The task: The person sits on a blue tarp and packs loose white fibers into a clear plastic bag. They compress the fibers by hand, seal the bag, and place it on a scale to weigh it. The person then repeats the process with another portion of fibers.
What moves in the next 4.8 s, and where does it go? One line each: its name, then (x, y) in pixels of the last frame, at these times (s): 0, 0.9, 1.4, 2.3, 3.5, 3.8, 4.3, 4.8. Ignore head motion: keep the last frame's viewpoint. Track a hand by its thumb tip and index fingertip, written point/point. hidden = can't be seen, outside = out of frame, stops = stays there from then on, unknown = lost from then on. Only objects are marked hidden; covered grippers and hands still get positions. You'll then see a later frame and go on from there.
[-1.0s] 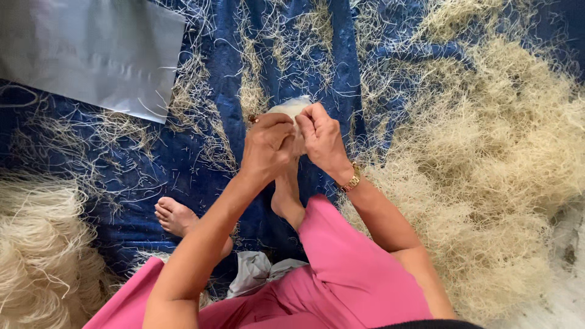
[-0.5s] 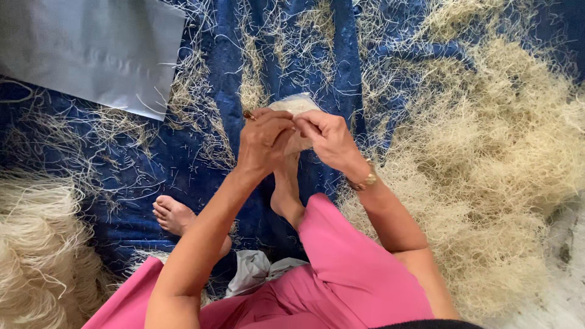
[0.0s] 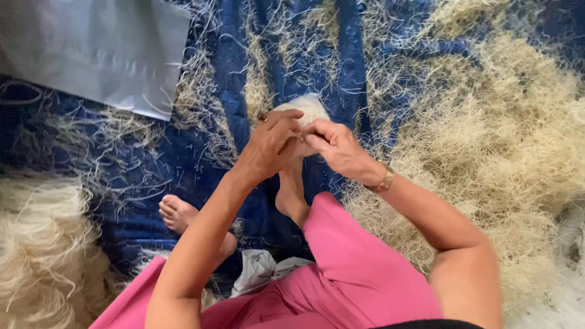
left hand: (297, 137)/(301, 135) (303, 141)/(295, 150) (301, 138)/(296, 145) (293, 137)/(290, 146) (316, 132)/(312, 126) (305, 136)/(302, 127) (305, 135)/(291, 144) (284, 136)/(282, 113)
right hand: (306, 140)/(300, 141) (314, 135)/(305, 133) (314, 136)/(310, 129) (318, 133)/(313, 131) (318, 128)/(319, 134) (323, 127)/(322, 134) (312, 133)/(316, 139) (340, 121)/(313, 120)

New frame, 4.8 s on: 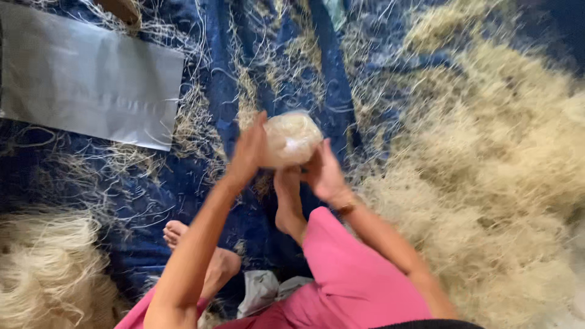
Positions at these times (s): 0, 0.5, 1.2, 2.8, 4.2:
clear plastic bag of white fibers: (288, 140) (227, 165) (188, 173) hidden hidden
left hand: (274, 157)/(270, 136) (191, 168)/(233, 139) (161, 183)/(162, 173) outside outside
right hand: (329, 139)/(304, 140) (256, 182)/(241, 138) (240, 175)/(235, 133) unknown

